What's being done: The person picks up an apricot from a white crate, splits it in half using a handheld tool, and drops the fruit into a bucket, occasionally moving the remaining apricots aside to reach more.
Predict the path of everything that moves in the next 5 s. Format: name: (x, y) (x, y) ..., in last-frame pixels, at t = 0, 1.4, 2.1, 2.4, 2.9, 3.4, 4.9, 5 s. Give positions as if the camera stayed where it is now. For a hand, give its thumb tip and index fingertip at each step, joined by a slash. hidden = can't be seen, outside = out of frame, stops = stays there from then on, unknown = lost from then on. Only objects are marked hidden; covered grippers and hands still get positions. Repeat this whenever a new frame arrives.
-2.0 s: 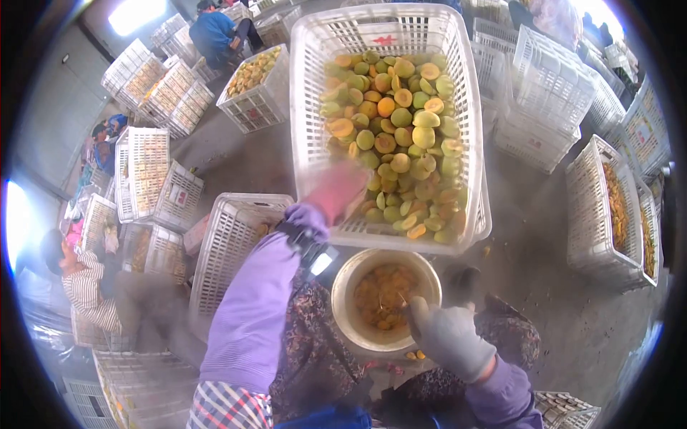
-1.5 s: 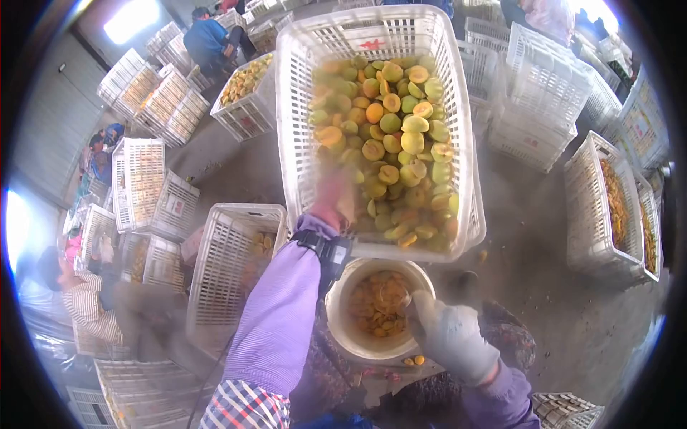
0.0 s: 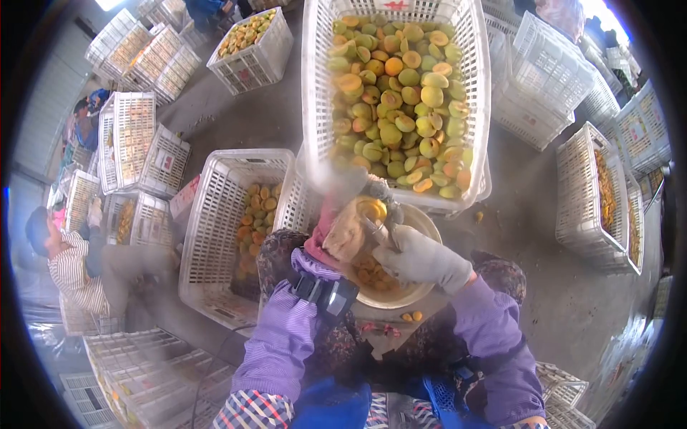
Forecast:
metal pitting tool: (378, 231) (428, 209) (400, 219) (397, 225) (405, 233) (406, 234) (423, 199) (417, 203)
orange apricot half: (371, 209) (389, 166) (393, 197) (386, 200) (397, 209) (402, 209) hidden hidden
left hand: (358, 180)/(381, 189) (386, 148)/(396, 141) (391, 174)/(404, 187) (371, 168)/(394, 183) (388, 165)/(404, 194) (398, 178)/(408, 196) (386, 180)/(397, 170) (382, 199)/(392, 188)
right hand: (377, 258)/(382, 254) (427, 225)/(436, 209) (401, 238)/(406, 213) (388, 246)/(391, 241) (401, 255)/(407, 262) (402, 251)/(401, 257) (427, 225)/(436, 201) (421, 232)/(425, 205)

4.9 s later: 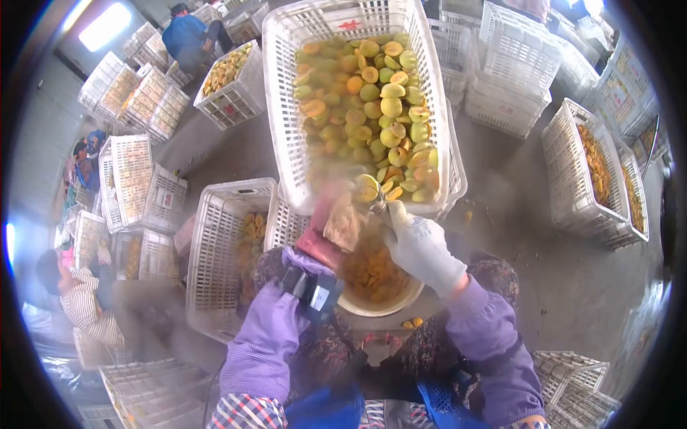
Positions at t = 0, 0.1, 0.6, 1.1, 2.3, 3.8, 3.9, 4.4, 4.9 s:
metal pitting tool: (381, 206) (378, 211) (367, 202) (364, 216) (366, 212) (360, 233) (362, 229) (365, 242) (364, 256)
yellow-green apricot half: (365, 189) (364, 195) (349, 204) (345, 203) (345, 204) (349, 216) (351, 208) (354, 220) (303, 225)
left hand: (347, 194)/(358, 183) (345, 212)/(356, 201) (343, 214)/(354, 205) (340, 190)/(347, 180) (351, 211)/(356, 197) (341, 186)/(356, 179) (343, 182)/(353, 171) (357, 203)/(362, 181) (351, 204)/(371, 195)
right hand: (389, 230)/(394, 206) (386, 237)/(386, 211) (381, 243)/(376, 212) (373, 243)/(365, 221) (375, 236)/(373, 215) (357, 255)/(357, 257) (360, 245)/(362, 240) (359, 262)/(364, 269) (361, 279)/(365, 282)

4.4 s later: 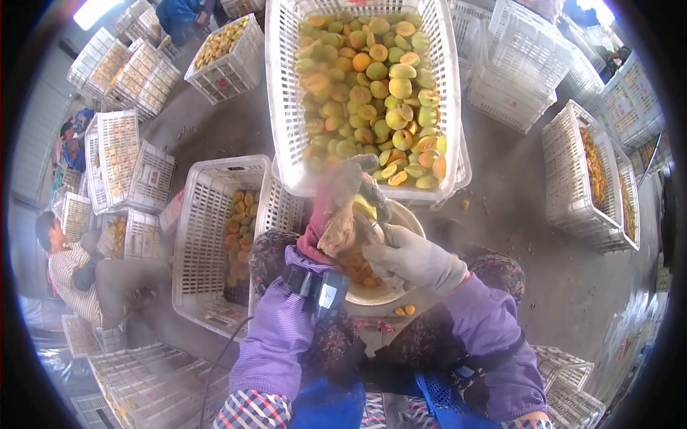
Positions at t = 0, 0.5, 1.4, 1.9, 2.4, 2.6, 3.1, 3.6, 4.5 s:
metal pitting tool: (374, 231) (372, 246) (385, 247) (393, 241) (400, 242) (393, 245) (405, 253) (391, 252) (413, 239)
yellow-green apricot half: (364, 207) (305, 209) (232, 213) hidden hidden hidden hidden hidden hidden
left hand: (370, 189)/(373, 164) (364, 190)/(383, 180) (236, 203)/(229, 192) (377, 242)/(383, 221) (378, 241)/(388, 224) (378, 247)/(388, 221) (324, 96)/(320, 88) (282, 108)/(272, 90) (355, 112)/(355, 105)
right hand: (367, 253)/(372, 260) (370, 272)/(372, 274) (390, 260)/(394, 245) (394, 259)/(397, 247) (406, 259)/(407, 242) (405, 263)/(404, 244) (423, 266)/(434, 263) (408, 269)/(413, 257) (420, 267)/(432, 238)

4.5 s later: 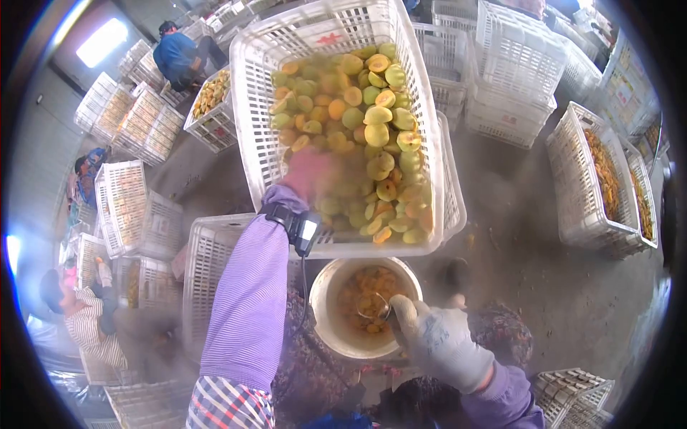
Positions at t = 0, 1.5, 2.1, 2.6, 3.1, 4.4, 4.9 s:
metal pitting tool: (384, 312) (376, 321) (384, 314) (374, 324) (378, 318) (372, 310) (373, 327)
left hand: (334, 167)/(334, 158) (257, 232)/(250, 213) (358, 212)/(359, 197) (235, 253)/(235, 236) (347, 208)/(341, 201) (338, 215)/(335, 197) (281, 210)/(277, 193)
right hand: (393, 339)/(404, 311) (390, 332)/(392, 315) (403, 331)/(404, 315) (390, 335)/(395, 323) (399, 352)/(400, 317) (387, 325)/(393, 316) (393, 340)/(397, 328)

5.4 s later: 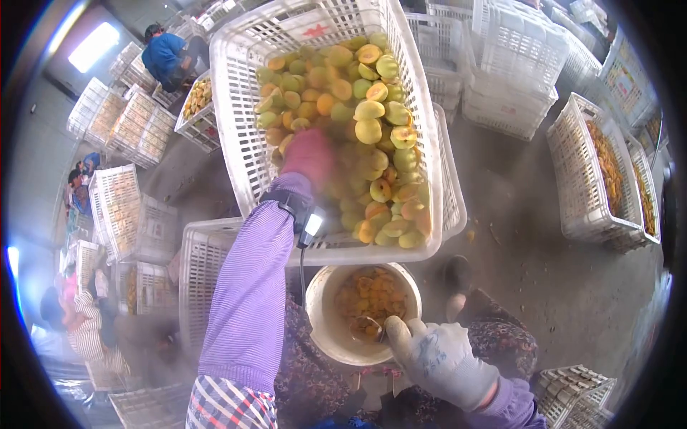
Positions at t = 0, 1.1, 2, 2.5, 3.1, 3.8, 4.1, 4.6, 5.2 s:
metal pitting tool: (379, 332) (349, 286) (331, 307) (390, 302) (370, 302) (346, 288) (351, 277) (346, 286) (346, 277)
yellow-green apricot half: hidden (331, 282) (307, 308) (322, 312) (204, 295) hidden hidden hidden hidden
yellow-green apricot half: hidden (338, 255) (317, 286) (336, 292) (333, 283) (329, 274) (330, 274) (320, 284) (321, 277)
left hand: (332, 152)/(322, 141) (327, 285)/(323, 252) (320, 294)/(319, 265) (330, 286)/(340, 272) (195, 287)/(193, 271) (316, 292)/(328, 278) (327, 295)/(333, 278) (321, 292)/(314, 265) (328, 291)/(319, 269)
right hand: (401, 348)/(401, 330) (352, 307)/(359, 290) (328, 339)/(329, 328) (396, 314)/(400, 297) (371, 319)/(375, 298) (353, 316)/(356, 299) (356, 311)/(356, 276) (360, 315)/(350, 284) (353, 309)/(349, 279)

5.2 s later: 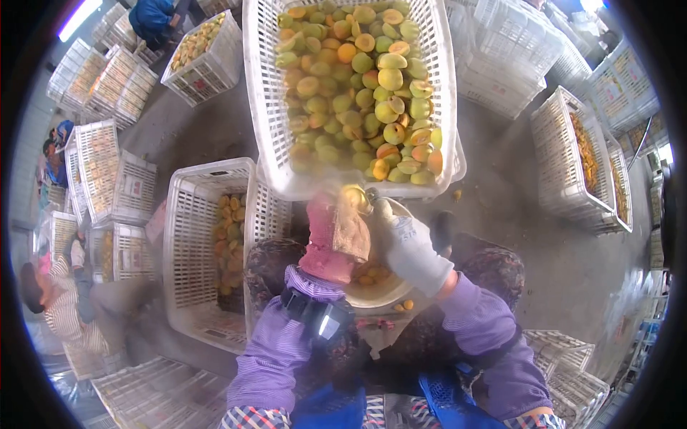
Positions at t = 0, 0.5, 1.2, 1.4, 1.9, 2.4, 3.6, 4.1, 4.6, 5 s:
metal pitting tool: (374, 202) (377, 231) (382, 245) (399, 240) (389, 244) (388, 240) (385, 222) (394, 233) (401, 231) (388, 216)
yellow-green apricot half: (353, 198) (367, 208) (377, 212) (333, 181) (212, 248) hidden hidden hidden hidden hidden
yellow apricot half: hidden hidden hidden hidden hidden hidden (369, 234) (365, 228) (362, 223) (365, 203)
left hand: (359, 214)/(352, 190) (348, 178)/(364, 188) (373, 179)/(383, 189) (304, 161)/(317, 160) (202, 243)/(199, 236) (326, 140)/(326, 134) (371, 215)/(381, 204) (378, 224)/(385, 217) (349, 207)/(364, 206) (353, 228)/(362, 204)
right hand: (380, 233)/(375, 204) (374, 261)/(371, 260) (379, 276)/(374, 276) (394, 261)/(388, 250) (395, 259)/(402, 243) (397, 253)/(403, 245) (396, 244)/(392, 210) (409, 250)/(406, 235) (410, 248)/(420, 241) (405, 235)/(406, 214)

